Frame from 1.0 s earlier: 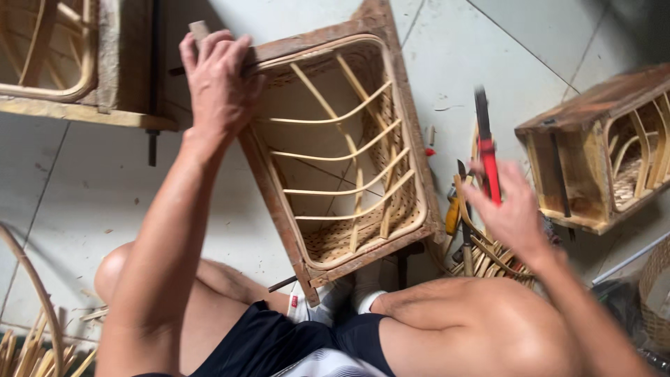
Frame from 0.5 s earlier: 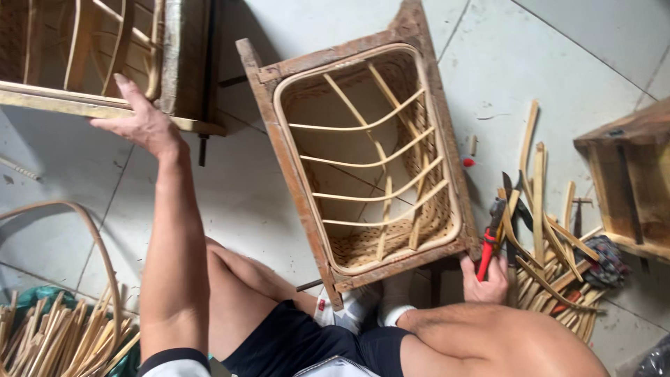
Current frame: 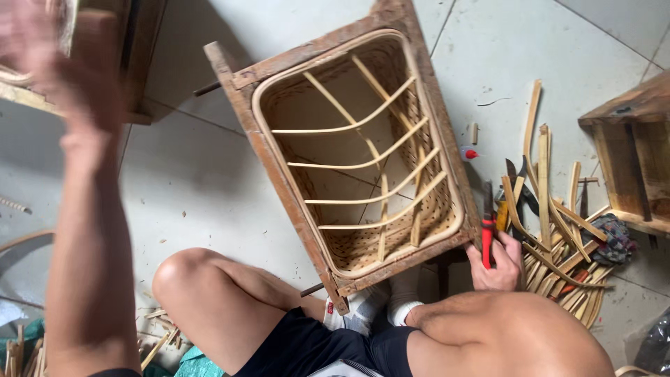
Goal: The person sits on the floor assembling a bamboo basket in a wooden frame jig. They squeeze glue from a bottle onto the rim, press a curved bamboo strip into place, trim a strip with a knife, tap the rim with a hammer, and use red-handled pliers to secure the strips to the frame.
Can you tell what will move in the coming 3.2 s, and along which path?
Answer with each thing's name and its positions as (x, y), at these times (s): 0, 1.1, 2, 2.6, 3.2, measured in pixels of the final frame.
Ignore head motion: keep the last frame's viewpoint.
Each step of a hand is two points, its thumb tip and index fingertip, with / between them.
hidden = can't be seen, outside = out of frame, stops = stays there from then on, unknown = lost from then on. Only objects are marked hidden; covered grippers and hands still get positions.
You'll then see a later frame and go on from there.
wooden jig with woven basket and thin bamboo ribs: (354, 157) (341, 129) (351, 137) (341, 162) (345, 170)
red-handled pliers: (487, 225) (475, 14) (501, 141) (436, 136) (436, 108)
right hand: (471, 246)/(482, 234) (477, 55)/(483, 44) (512, 185)/(483, 159) (452, 158)/(428, 147) (456, 134)/(433, 122)

